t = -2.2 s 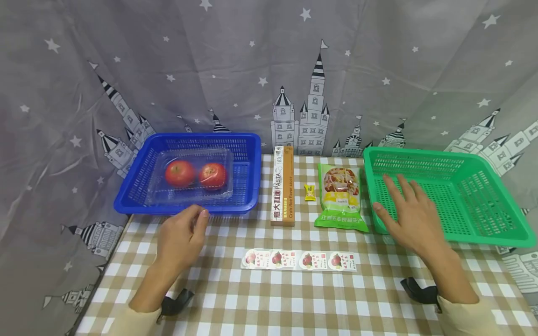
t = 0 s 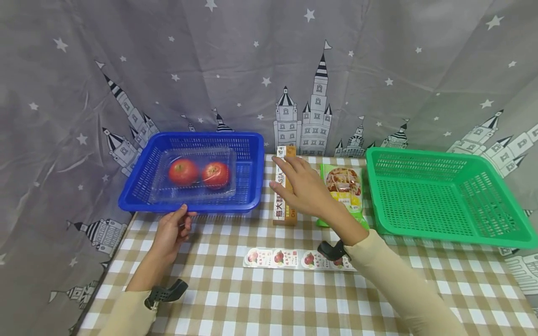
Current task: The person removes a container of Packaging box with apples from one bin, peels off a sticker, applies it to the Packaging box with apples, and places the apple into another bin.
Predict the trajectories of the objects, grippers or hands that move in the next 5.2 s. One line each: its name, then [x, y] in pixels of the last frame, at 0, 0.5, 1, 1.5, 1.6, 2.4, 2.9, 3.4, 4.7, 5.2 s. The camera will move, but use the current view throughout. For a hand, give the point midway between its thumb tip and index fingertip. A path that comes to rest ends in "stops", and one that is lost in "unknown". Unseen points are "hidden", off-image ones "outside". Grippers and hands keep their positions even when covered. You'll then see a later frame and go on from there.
clear plastic box with two apples: [194, 175] [194, 175] [194, 175] [194, 175] [194, 175] [194, 174] [193, 174] [189, 171] [233, 181] [252, 202]
right hand: [263, 170] [230, 166] [213, 164] [210, 165] [210, 164] [212, 169] [212, 170] [210, 166] [268, 179] [290, 203]

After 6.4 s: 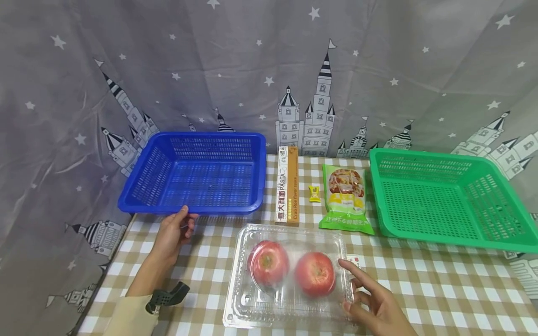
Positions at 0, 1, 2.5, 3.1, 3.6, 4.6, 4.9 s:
clear plastic box with two apples: [290, 275] [299, 296] stops
strip of fruit stickers: [300, 264] [300, 264] [300, 264] [304, 260] [303, 248] [301, 239] [302, 238]
white and red apple sticker: hidden hidden hidden hidden [266, 248] [281, 240] [283, 242]
left hand: [184, 212] [185, 212] [229, 245] [242, 254] [245, 246] [266, 230] [268, 233]
right hand: [330, 282] [332, 306] [339, 271] [320, 253] [292, 237] [272, 232] [273, 235]

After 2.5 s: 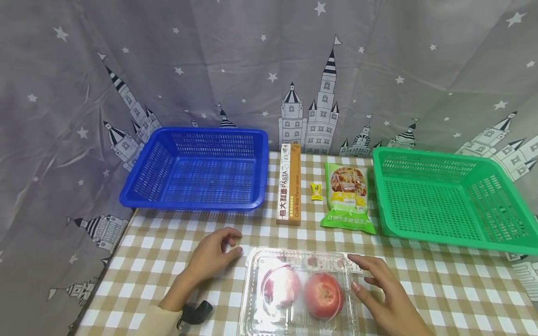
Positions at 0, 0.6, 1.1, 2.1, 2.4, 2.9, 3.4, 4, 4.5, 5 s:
strip of fruit stickers: [304, 261] [305, 259] [304, 247] [304, 237] stops
white and red apple sticker: hidden hidden [267, 246] [282, 238] [284, 240] [287, 246] [291, 240] [301, 239] [312, 250] [315, 258]
left hand: [230, 242] [243, 251] [246, 243] [268, 227] [269, 231] [269, 230] [261, 223] [250, 224] [242, 232] [235, 263]
right hand: [340, 270] [322, 252] [294, 235] [274, 230] [274, 233] [275, 238] [284, 238] [300, 241] [310, 250] [312, 250]

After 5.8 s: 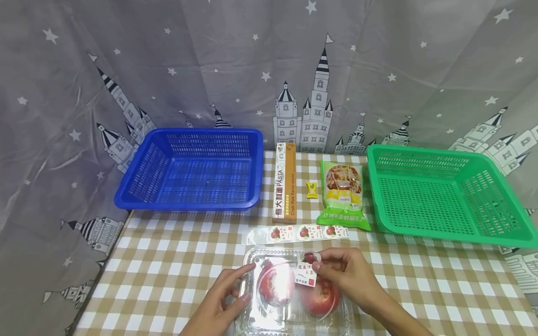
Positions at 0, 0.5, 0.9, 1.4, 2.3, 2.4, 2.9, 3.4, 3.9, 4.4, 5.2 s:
clear plastic box with two apples: [295, 292] [295, 292] [295, 292] [295, 292] [295, 292] [295, 292] [295, 292] [295, 292] [295, 292] [296, 291] [324, 257]
white and red apple sticker: [307, 270] [300, 281] [299, 284] [299, 286] [300, 286] [300, 286] [299, 286] [300, 286] [300, 286] [300, 286] [324, 244]
left hand: [243, 279] [243, 278] [244, 278] [244, 278] [245, 278] [245, 278] [244, 278] [245, 281] [245, 281] [245, 282] [266, 243]
right hand: [301, 265] [297, 273] [298, 277] [293, 279] [288, 281] [289, 283] [295, 294] [338, 259] [399, 237] [412, 236] [411, 236]

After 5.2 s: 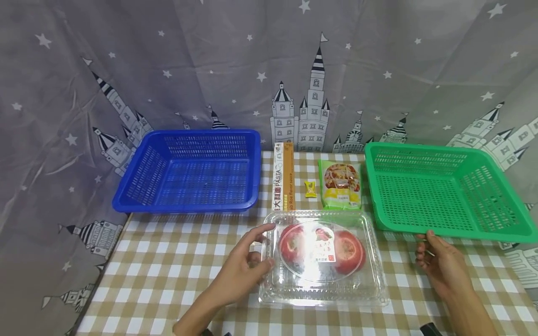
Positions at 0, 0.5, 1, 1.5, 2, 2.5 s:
clear plastic box with two apples: [322, 257] [357, 229] [387, 207] [424, 191] [442, 191] [430, 196]
white and red apple sticker: [322, 244] [357, 212] [388, 191] [426, 176] [445, 176] [434, 186]
left hand: [264, 243] [297, 209] [329, 187] [368, 173] [390, 172] [390, 177]

